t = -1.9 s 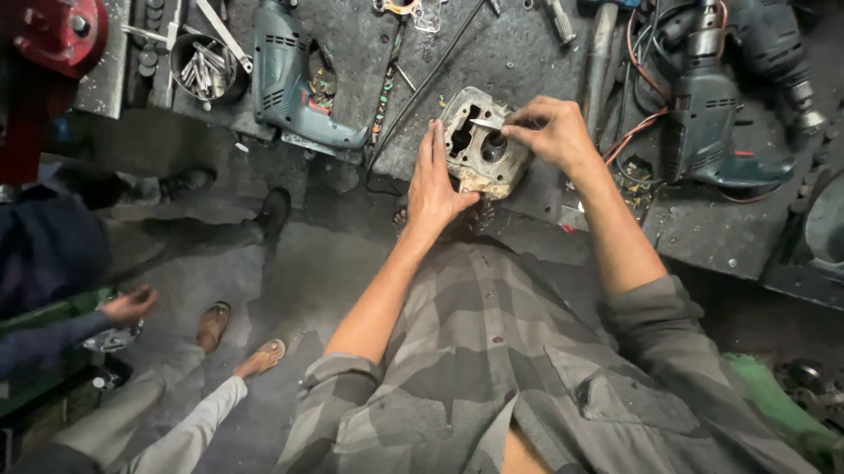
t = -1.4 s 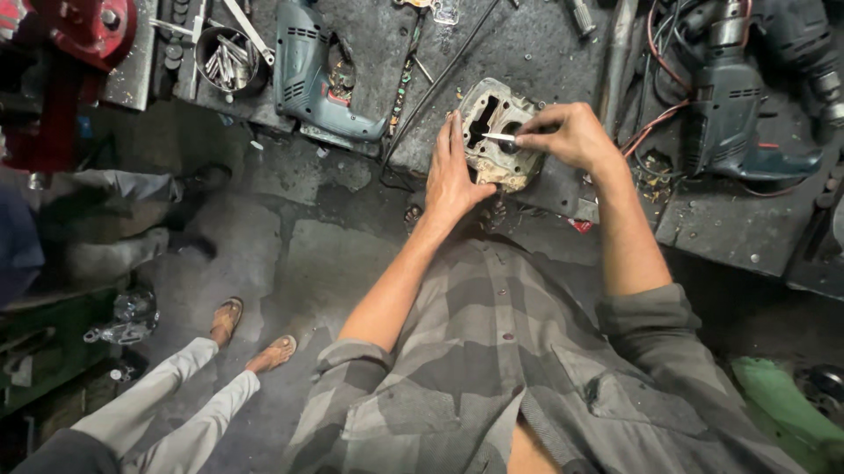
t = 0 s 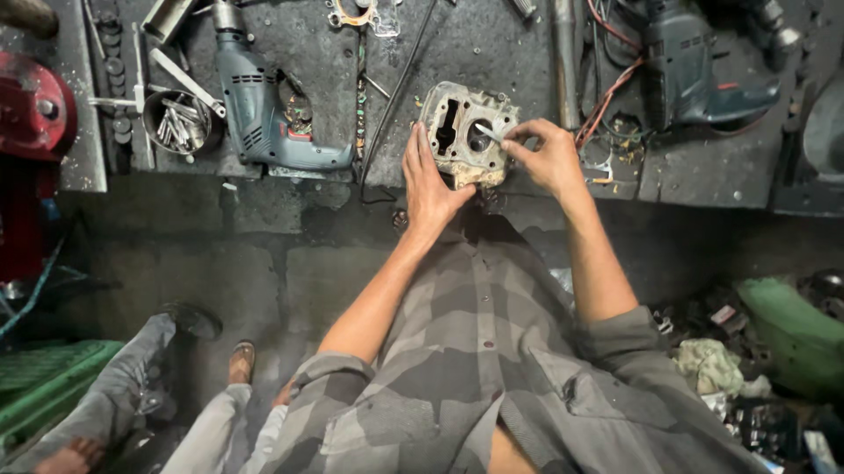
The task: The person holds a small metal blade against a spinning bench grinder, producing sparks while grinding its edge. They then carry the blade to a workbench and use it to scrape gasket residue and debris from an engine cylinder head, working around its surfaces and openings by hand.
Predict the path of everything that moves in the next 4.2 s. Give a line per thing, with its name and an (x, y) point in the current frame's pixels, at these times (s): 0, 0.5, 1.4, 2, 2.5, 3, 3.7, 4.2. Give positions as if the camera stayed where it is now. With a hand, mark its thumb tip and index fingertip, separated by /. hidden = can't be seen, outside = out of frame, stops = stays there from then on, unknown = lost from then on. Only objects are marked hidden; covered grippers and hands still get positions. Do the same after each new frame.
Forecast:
metal engine cylinder head: (468, 134) (479, 131) (507, 139) (504, 137) (507, 135) (507, 131) stops
small flat metal blade: (491, 134) (533, 120) (521, 148) (532, 146) (535, 129) (538, 141) (543, 122) (542, 138)
left hand: (475, 184)/(417, 116) (464, 122)/(443, 56) (489, 130)/(509, 103) (504, 131)/(525, 96) (493, 134)/(524, 103) (497, 136)/(524, 102) (504, 129)/(522, 82) (503, 130)/(523, 87)
right hand: (502, 144)/(507, 133) (538, 124)/(544, 115) (537, 153)/(536, 142) (550, 150)/(546, 139) (554, 134)/(555, 125) (551, 145)/(550, 137) (558, 128)/(561, 121) (557, 139)/(559, 130)

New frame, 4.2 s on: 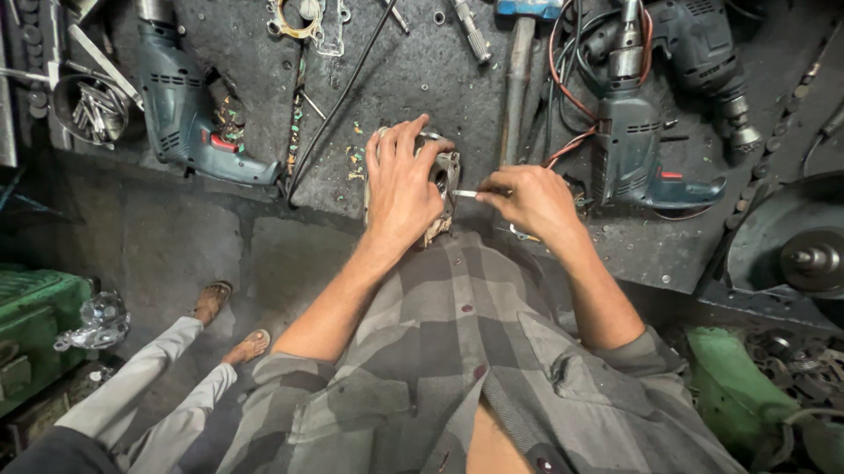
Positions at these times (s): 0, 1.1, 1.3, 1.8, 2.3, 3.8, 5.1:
small flat metal blade: (468, 194) (464, 182) (460, 194) (463, 189) (457, 184) (449, 208) (459, 204)
left hand: (422, 183)/(445, 146) (422, 187)/(444, 141) (430, 188)/(439, 133) (435, 152)/(426, 120) (430, 153)/(420, 120) (441, 159)/(439, 142) (451, 157)/(443, 148)
right hand: (481, 199)/(487, 189) (478, 193)/(483, 187) (471, 202)/(475, 198) (475, 200)/(481, 196) (468, 199)/(473, 197) (458, 217)/(463, 205) (473, 209)/(477, 196)

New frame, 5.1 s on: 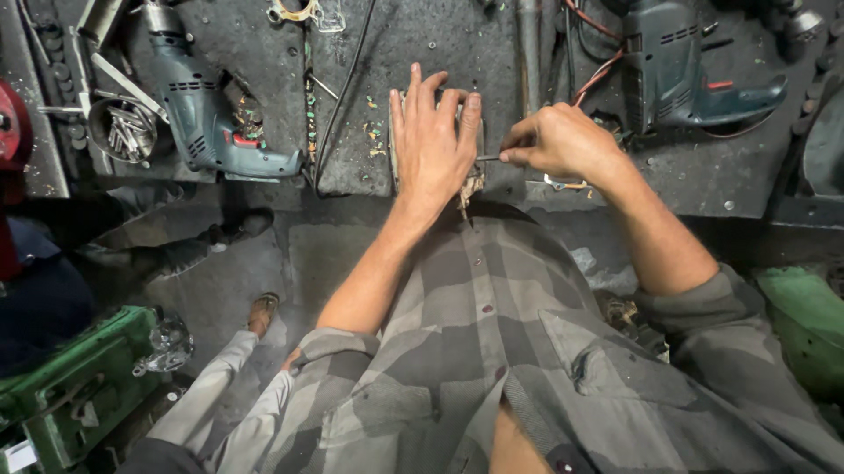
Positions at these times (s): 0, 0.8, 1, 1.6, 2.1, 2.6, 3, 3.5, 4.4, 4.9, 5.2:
metal engine cylinder head: (446, 147) (449, 148) (449, 149) (420, 153) (416, 141) (428, 140) (413, 122) (426, 118) stops
small flat metal blade: (489, 158) (491, 155) (489, 145) (506, 136) (483, 151) (462, 142) (436, 132) (436, 135) (440, 142) (448, 121) (444, 132)
left hand: (475, 102)/(464, 98) (476, 101)/(459, 84) (476, 100)/(458, 83) (385, 153)/(395, 99) (392, 151)/(366, 143) (417, 196)/(387, 115) (429, 172)/(373, 126) (442, 171)/(397, 126) (440, 184)/(406, 132) (440, 180)/(401, 125) (441, 179)/(401, 123)
right hand: (505, 159)/(507, 146) (510, 159)/(504, 148) (508, 143)/(498, 138) (518, 147)/(522, 138) (495, 162)/(501, 157) (477, 155)/(484, 141) (448, 140)/(455, 131) (451, 141)/(448, 126) (450, 147)/(459, 136) (468, 127)/(465, 115) (458, 144)/(459, 135)

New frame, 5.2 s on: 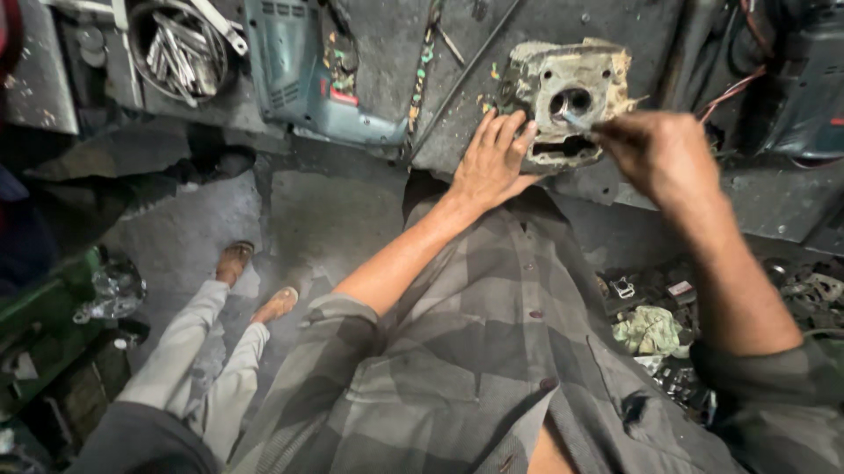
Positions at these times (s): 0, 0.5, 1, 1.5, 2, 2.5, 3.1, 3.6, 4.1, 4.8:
metal engine cylinder head: (568, 105) (569, 105) (578, 111) (592, 122) (573, 131) (580, 110) (585, 100) (592, 100) (595, 97) (599, 96)
small flat metal blade: (580, 124) (600, 104) (634, 76) (642, 102) (578, 151) (600, 127) (610, 97) (608, 122) (630, 81) (623, 100)
left hand: (551, 172)/(545, 107) (550, 170)/(548, 112) (574, 173)/(551, 127) (612, 55)/(590, 61) (562, 99)/(538, 122) (583, 59)/(556, 80) (595, 40)/(571, 52) (603, 37)/(584, 38) (600, 39)/(586, 26) (611, 30)/(598, 30)
right hand: (595, 141)/(596, 131) (618, 112)/(626, 98) (654, 91)/(662, 75) (654, 119)/(657, 100) (596, 161)/(602, 152) (617, 132)/(630, 122) (626, 102)/(645, 93) (622, 127)/(632, 113) (645, 89)/(669, 84) (638, 107)/(651, 102)

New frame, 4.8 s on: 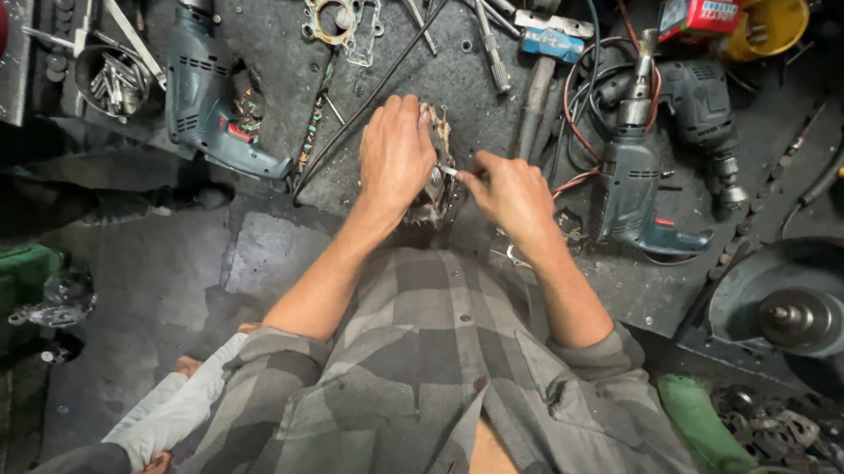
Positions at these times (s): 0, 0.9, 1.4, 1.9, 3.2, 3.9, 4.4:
small flat metal blade: (450, 171) (462, 172) (470, 181) (460, 176) (462, 181) (468, 168) (454, 183)
left hand: (425, 115)/(417, 114) (436, 130)/(432, 125) (456, 157)/(448, 155) (443, 143)/(439, 138) (442, 136)/(439, 134) (451, 130)/(448, 119) (428, 145)/(423, 142)
right hand: (459, 178)/(476, 177) (469, 174)/(489, 169) (476, 185)/(493, 183) (465, 183)/(483, 193) (471, 186)/(486, 187) (474, 174)/(493, 182) (457, 193)/(475, 199)

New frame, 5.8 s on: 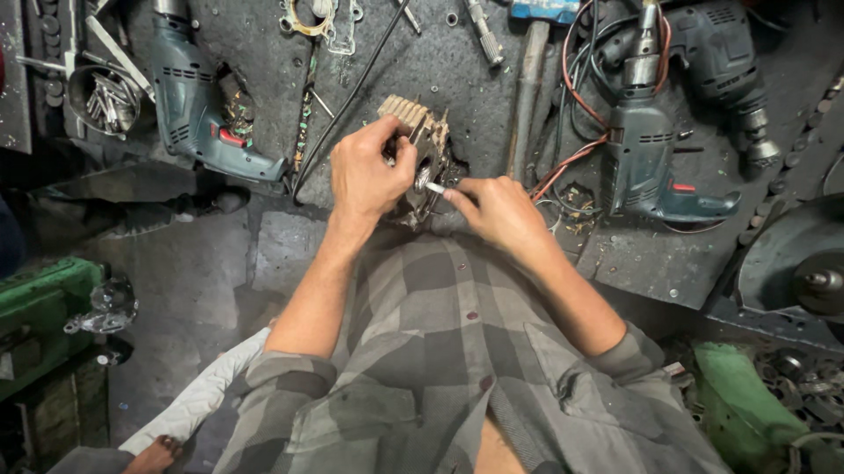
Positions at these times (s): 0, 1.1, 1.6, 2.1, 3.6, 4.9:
small flat metal blade: (437, 188) (434, 187) (438, 187) (442, 183) (428, 204) (435, 239)
left hand: (405, 139)/(401, 133) (417, 143)/(417, 137) (423, 139)/(422, 132) (430, 136)/(431, 128) (422, 141)/(418, 136) (433, 142)/(426, 139)
right hand: (448, 191)/(460, 191) (444, 193)/(456, 188) (446, 192)/(464, 190) (450, 189)/(467, 187) (443, 207)/(453, 214) (448, 225)/(458, 229)

